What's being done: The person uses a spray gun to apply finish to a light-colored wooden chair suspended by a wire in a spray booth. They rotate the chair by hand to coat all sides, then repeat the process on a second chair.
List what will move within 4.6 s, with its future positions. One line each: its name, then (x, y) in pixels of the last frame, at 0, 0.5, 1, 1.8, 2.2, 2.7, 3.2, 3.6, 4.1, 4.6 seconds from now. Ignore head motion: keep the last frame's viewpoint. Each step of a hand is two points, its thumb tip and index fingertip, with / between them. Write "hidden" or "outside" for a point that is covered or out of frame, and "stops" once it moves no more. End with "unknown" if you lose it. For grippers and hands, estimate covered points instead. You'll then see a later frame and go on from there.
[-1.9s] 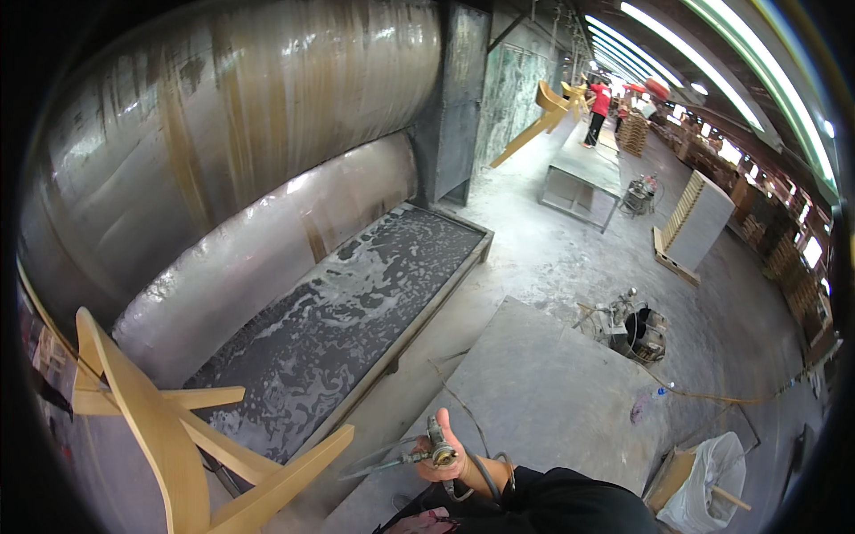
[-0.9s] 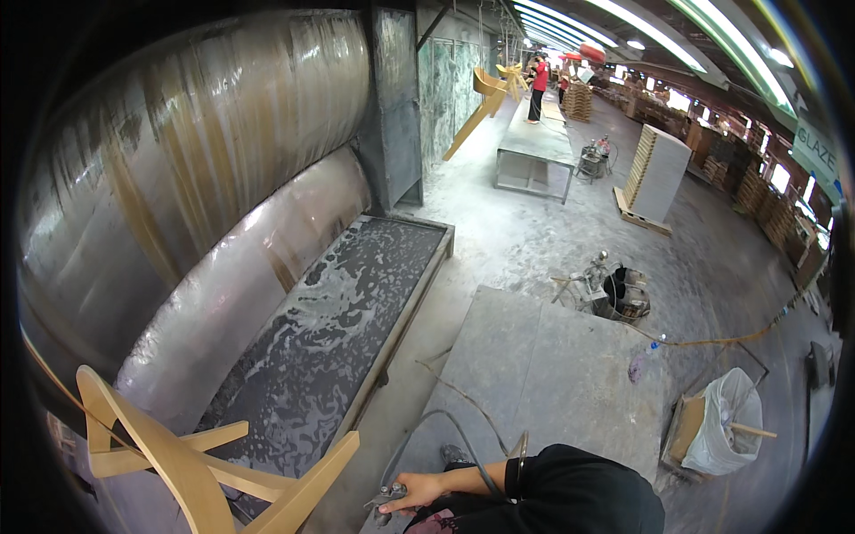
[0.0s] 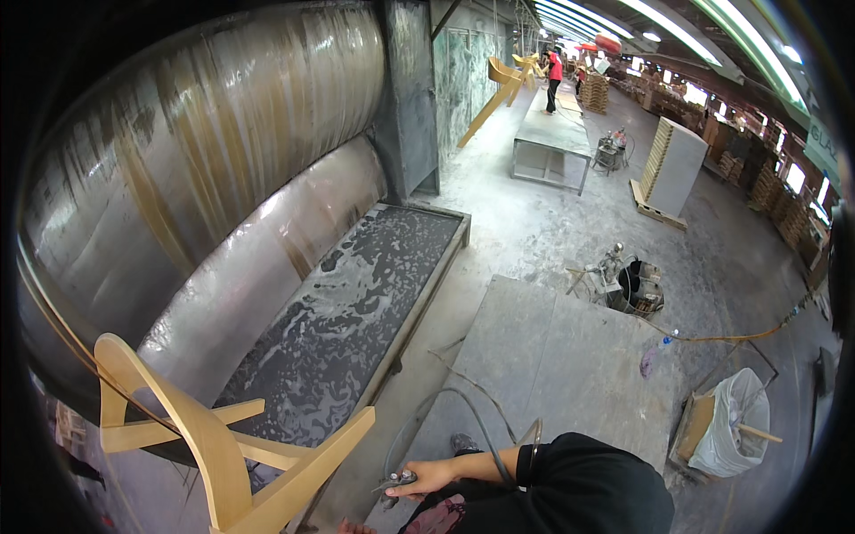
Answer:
metal spray gun: (395, 485) (398, 483) (399, 483) (399, 487) (399, 486) (404, 485) (442, 467) (485, 427) (504, 386) (516, 366)
left hand: (347, 523)/(353, 526) (347, 525)/(355, 530) (346, 523)/(353, 525) (353, 520)/(358, 524) (350, 523)/(357, 527) (357, 510)/(366, 511) (374, 487)/(385, 484) (390, 460)/(399, 461) (334, 423)/(340, 420) (334, 392)/(334, 394)
right hand: (389, 494)/(415, 497) (390, 492)/(416, 494) (390, 494)/(416, 496) (391, 495)/(417, 498) (391, 497)/(415, 500) (396, 496)/(420, 500) (433, 474)/(455, 483) (479, 432)/(493, 445) (500, 388)/(513, 402) (513, 369)/(526, 383)

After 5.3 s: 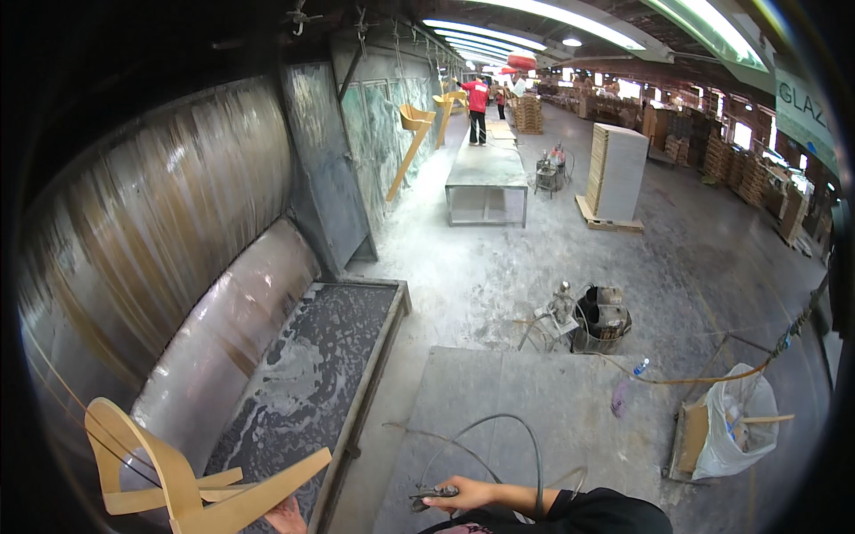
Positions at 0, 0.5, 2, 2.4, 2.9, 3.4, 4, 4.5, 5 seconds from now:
metal spray gun: (432, 495) (438, 491) (346, 532) outside outside outside outside outside outside
light wooden chair frame: (180, 478) (182, 481) (186, 445) (200, 430) (198, 436) (197, 433) (201, 424) (213, 417) (209, 424)
left hand: (267, 499)/(271, 489) (303, 491)/(290, 501) outside outside outside outside outside outside outside
right hand: (424, 501)/(444, 509) (431, 496)/(451, 504) outside outside outside outside outside outside outside

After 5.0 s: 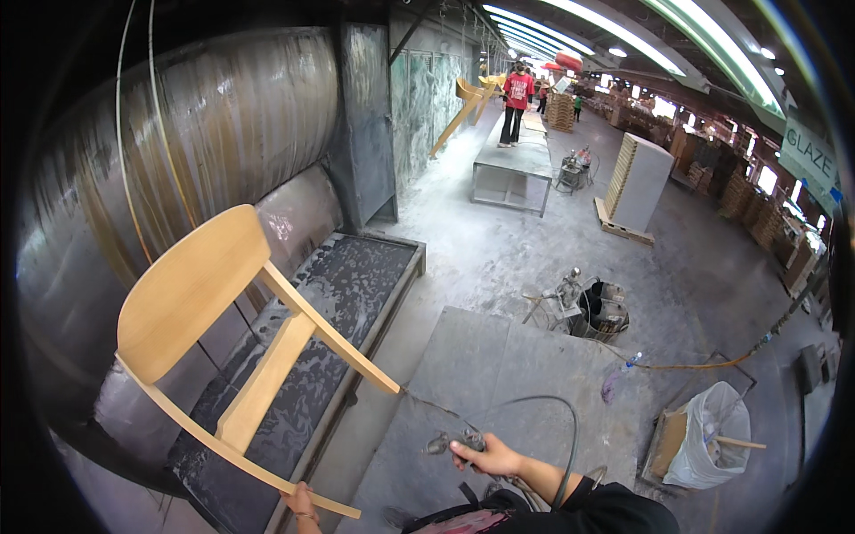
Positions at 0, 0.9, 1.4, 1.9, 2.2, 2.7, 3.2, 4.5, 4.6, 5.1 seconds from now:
metal spray gun: (457, 442) (584, 378) (564, 399) (548, 404) (547, 371) (527, 377) (532, 412) (462, 285) (463, 297) (421, 287)
light wooden chair frame: (240, 334) (299, 339) (324, 345) (329, 348) (330, 337) (335, 339) (326, 341) (263, 286) (261, 284) (263, 264)
left hand: (303, 486)/(287, 482) (406, 500)/(410, 504) (410, 511)/(411, 513) (410, 512)/(410, 513) (412, 513)/(412, 514) (418, 515)/(419, 517) (417, 510)/(420, 513) (327, 416)/(317, 417) (324, 411)/(314, 412) (244, 371)/(227, 371)
right hand: (451, 446)/(456, 461) (608, 375)/(576, 377) (593, 390)/(555, 403) (572, 398)/(541, 411) (570, 373)/(539, 374) (556, 382)/(513, 374) (553, 428)/(520, 406) (459, 294)/(463, 295) (462, 303)/(465, 302) (433, 275)/(424, 292)

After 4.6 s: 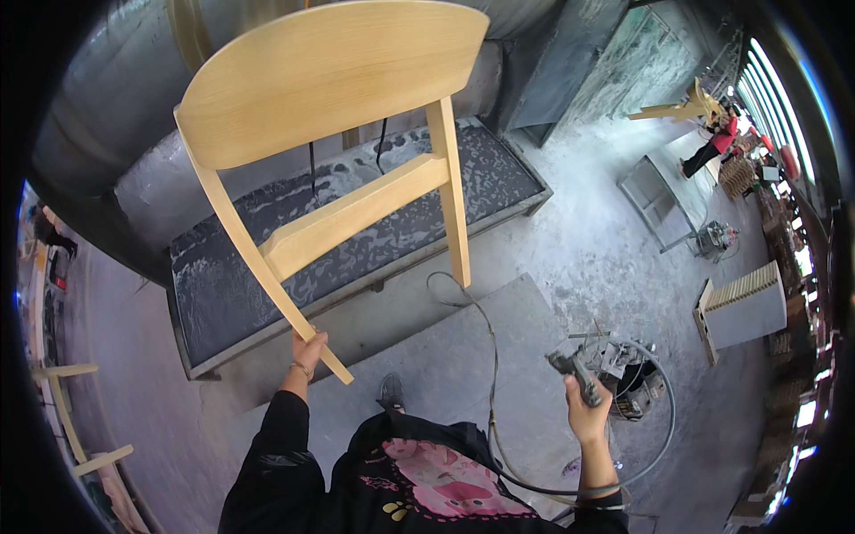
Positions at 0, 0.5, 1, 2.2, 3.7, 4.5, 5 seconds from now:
metal spray gun: (576, 370) (543, 320) (610, 265) (657, 240) (770, 80) (668, 262) (663, 311)
light wooden chair frame: (345, 140) (356, 121) (393, 106) (453, 109) (555, 61) hidden hidden
left hand: (324, 336)/(314, 328) (242, 262)/(223, 247) (476, 13)/outside (452, 29)/(422, 12) outside unknown
right hand: (569, 380)/(571, 374) (572, 327)/(540, 323) (625, 273)/(605, 267) (677, 245)/(648, 242) unknown

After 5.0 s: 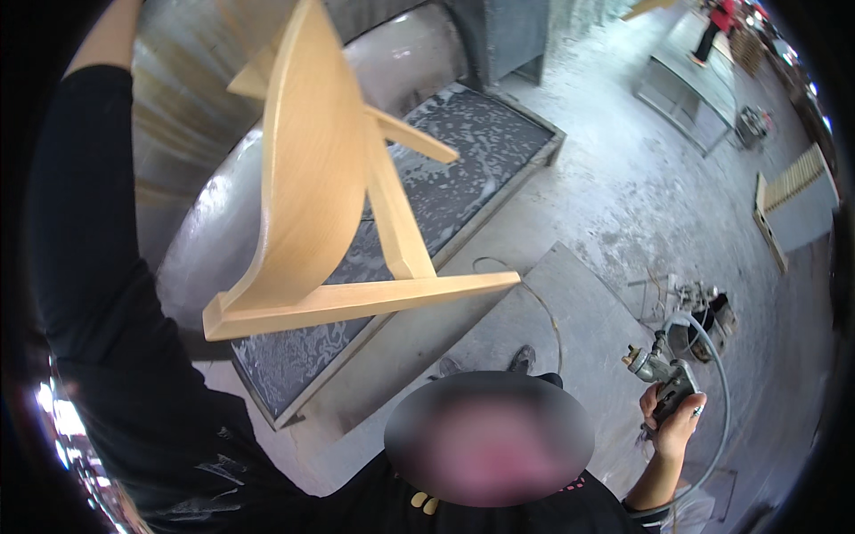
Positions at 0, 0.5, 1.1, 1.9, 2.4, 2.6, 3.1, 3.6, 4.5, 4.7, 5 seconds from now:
metal spray gun: (663, 375) (660, 375) (686, 384) (585, 357) (553, 348) (642, 392) hidden hidden (725, 361) (604, 352) (562, 370)
light wooden chair frame: hidden (363, 171) (371, 106) (411, 109) (400, 114) (394, 103) (464, 105) stops
right hand: (706, 396)/(658, 398) (684, 381)/(667, 396) (710, 422)/(679, 375) (591, 382)/(576, 349) (546, 359)/(540, 345) (685, 418)/(628, 378) unknown

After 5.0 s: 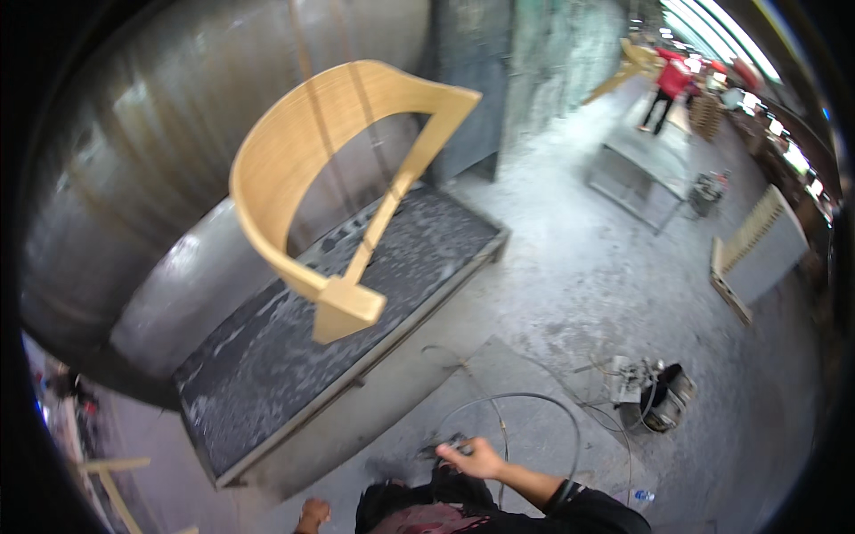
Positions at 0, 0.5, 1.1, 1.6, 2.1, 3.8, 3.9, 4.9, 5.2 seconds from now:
metal spray gun: (449, 450) outside outside outside (235, 521) (189, 517) (189, 517) hidden hidden
left hand: (326, 506)/(330, 514) (335, 524)/(337, 520) outside outside outside outside outside outside outside
right hand: (439, 448)/(453, 463) outside outside outside (238, 528)/(236, 526) (187, 519)/(191, 516) (187, 519)/(191, 515) (222, 531)/(233, 529) outside

